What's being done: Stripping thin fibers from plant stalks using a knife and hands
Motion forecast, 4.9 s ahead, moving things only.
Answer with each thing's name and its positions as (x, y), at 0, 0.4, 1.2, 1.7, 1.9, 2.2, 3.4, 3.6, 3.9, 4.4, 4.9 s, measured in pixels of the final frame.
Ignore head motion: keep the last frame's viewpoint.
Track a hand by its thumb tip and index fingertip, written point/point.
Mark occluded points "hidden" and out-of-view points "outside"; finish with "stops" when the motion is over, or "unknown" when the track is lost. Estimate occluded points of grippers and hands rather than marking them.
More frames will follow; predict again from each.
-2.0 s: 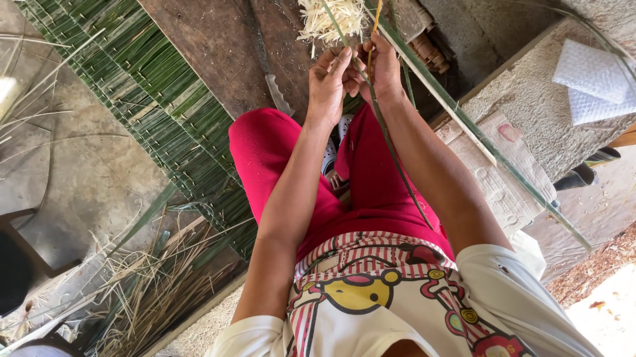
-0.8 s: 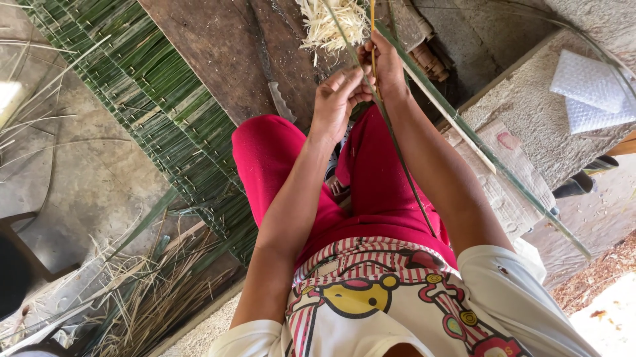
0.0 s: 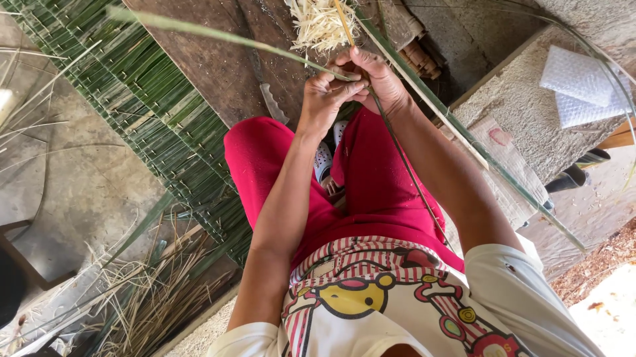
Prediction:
left hand: (360, 86)/(358, 76) (356, 80)/(352, 75) (359, 82)/(358, 71) (354, 80)/(356, 73) (353, 79)/(355, 72) (354, 81)/(354, 78) (365, 86)/(374, 81) (365, 86)/(374, 82) (352, 76)/(359, 77) (358, 80)/(364, 75) (359, 81)/(366, 75)
right hand: (355, 50)/(340, 62) (376, 26)/(369, 52) (388, 28)/(380, 52) (389, 25)/(381, 49) (393, 27)/(384, 49) (394, 31)/(386, 53) (390, 22)/(378, 47) (377, 25)/(358, 49) (368, 47)/(343, 60) (378, 37)/(373, 54) (385, 45)/(383, 60)

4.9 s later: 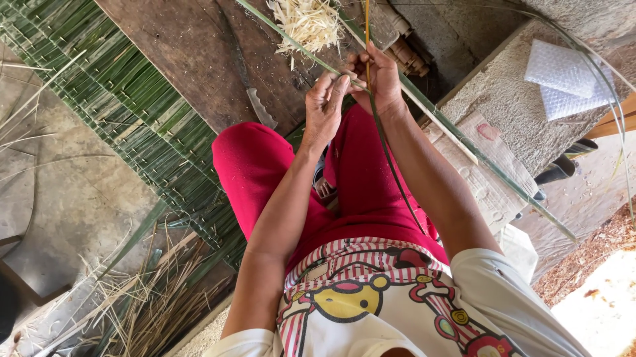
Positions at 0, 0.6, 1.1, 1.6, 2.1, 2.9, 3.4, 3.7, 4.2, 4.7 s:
thin green and yellow split plant strip: (371, 95) (375, 104) (377, 118) (370, 106) (362, 97) (358, 95) (361, 98) (362, 104) (368, 111) (371, 115)
left hand: (348, 80)/(354, 74) (339, 77)/(349, 74) (331, 74)/(341, 64) (354, 89)/(364, 84) (352, 85)/(361, 80) (343, 78)/(345, 76) (344, 76)/(349, 78) (343, 76)/(347, 77) (338, 73)/(341, 74) (339, 74)/(345, 72)
right hand: (372, 43)/(371, 58) (388, 51)/(383, 61) (391, 53)/(387, 64) (381, 40)/(377, 54) (351, 40)/(328, 48) (350, 49)/(339, 63) (364, 48)/(358, 65) (381, 50)/(361, 68) (401, 51)/(378, 66) (400, 47)/(379, 63)

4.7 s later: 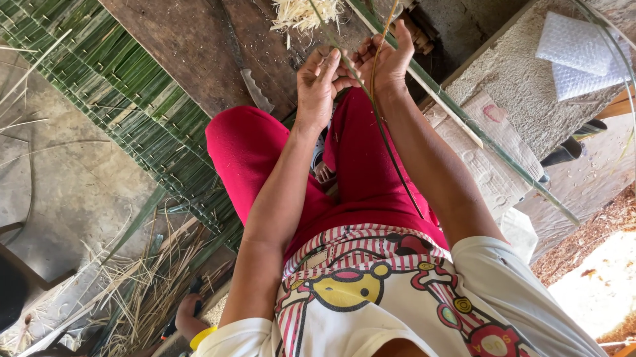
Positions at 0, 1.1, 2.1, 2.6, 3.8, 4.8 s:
thin green and yellow split plant strip: (373, 100) (375, 86) (385, 91) (386, 100) (377, 93) (378, 89)
left hand: (337, 56)/(344, 55) (366, 81)/(365, 68) (369, 77)/(369, 72) (364, 75)/(365, 69) (370, 83)/(374, 80) (359, 67)/(363, 66)
right hand: (404, 25)/(381, 44) (367, 50)/(356, 60) (398, 28)/(385, 50) (402, 32)/(391, 51) (375, 21)/(341, 35) (379, 31)/(370, 41)

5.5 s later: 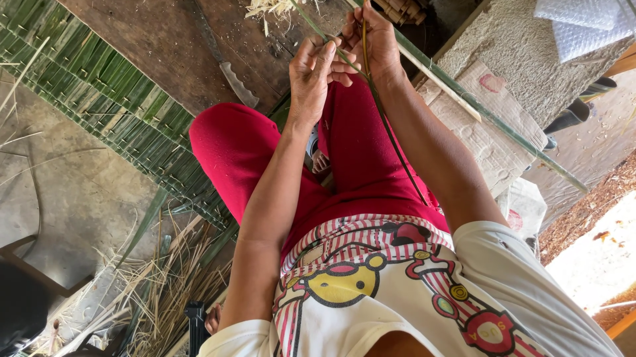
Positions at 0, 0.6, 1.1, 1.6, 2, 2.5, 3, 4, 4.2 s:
thin green and yellow split plant strip: (369, 78) (374, 89) (370, 81) (367, 72) (374, 73) (367, 73) (354, 72) (360, 72) (360, 73)
left hand: (332, 48)/(338, 45) (327, 46)/(336, 35) (346, 55)/(360, 47) (354, 57)/(363, 52) (366, 67)/(375, 61) (357, 57)/(365, 52) (330, 45)/(337, 40) (323, 39)/(332, 34) (323, 39)/(332, 34)
right hand: (369, 3)/(360, 14) (383, 6)/(375, 14) outside/(362, 3) outside/(331, 10) (353, 4)/(343, 2) (346, 2)/outside (335, 19)/(315, 31) (360, 11)/(353, 24) (363, 13)/(358, 26)

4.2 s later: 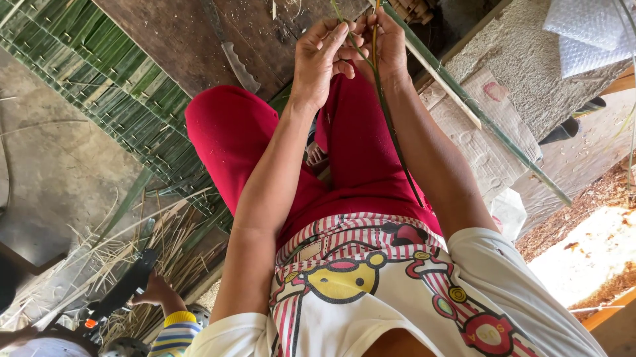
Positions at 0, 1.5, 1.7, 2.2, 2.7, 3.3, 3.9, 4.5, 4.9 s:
thin green and yellow split plant strip: (375, 69) (366, 66) (367, 71) (370, 68) (374, 74) (374, 71) (368, 74) (360, 70) (365, 59)
left hand: (344, 31)/(352, 26) (352, 39)/(358, 37) (349, 37)/(354, 34) (348, 35)/(354, 33) (345, 35)/(353, 32) (359, 48)/(370, 46) (356, 49)/(364, 48) (341, 36)/(349, 34) (341, 33)/(347, 31)
right hand: (382, 7)/(375, 20) (358, 18)/(336, 22) (360, 16)/(346, 23) (367, 13)/(352, 20) (370, 10)/(357, 15) (372, 8)/(359, 11) (360, 17)/(340, 34) (358, 22)/(347, 29) (367, 18)/(356, 23)

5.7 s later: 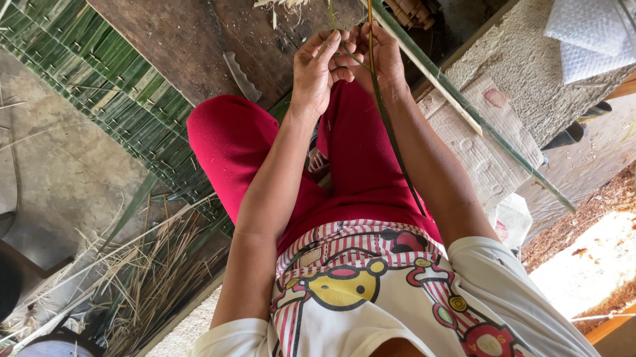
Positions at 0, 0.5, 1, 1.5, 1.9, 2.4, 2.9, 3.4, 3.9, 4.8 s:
thin green and yellow split plant strip: (373, 72) (375, 79) (377, 81) (378, 78) (374, 71) (369, 74) (371, 83) (374, 86) (376, 91) (374, 75)
left hand: (337, 37)/(345, 36) (333, 37)/(341, 34) (339, 38)/(351, 35) (360, 49)/(368, 46) (351, 42)/(358, 39) (344, 39)/(353, 37) (338, 36)/(348, 35) (337, 36)/(346, 35) (333, 36)/(344, 34) (356, 49)/(364, 42)
right hand: (373, 22)/(365, 30) (379, 25)/(371, 30) (379, 21)/(371, 29) (374, 11)/(352, 22) (372, 27)/(355, 34) (375, 31)/(366, 42) (383, 26)/(369, 44) (387, 23)/(373, 41) (390, 19)/(376, 38) (369, 29)/(359, 41)

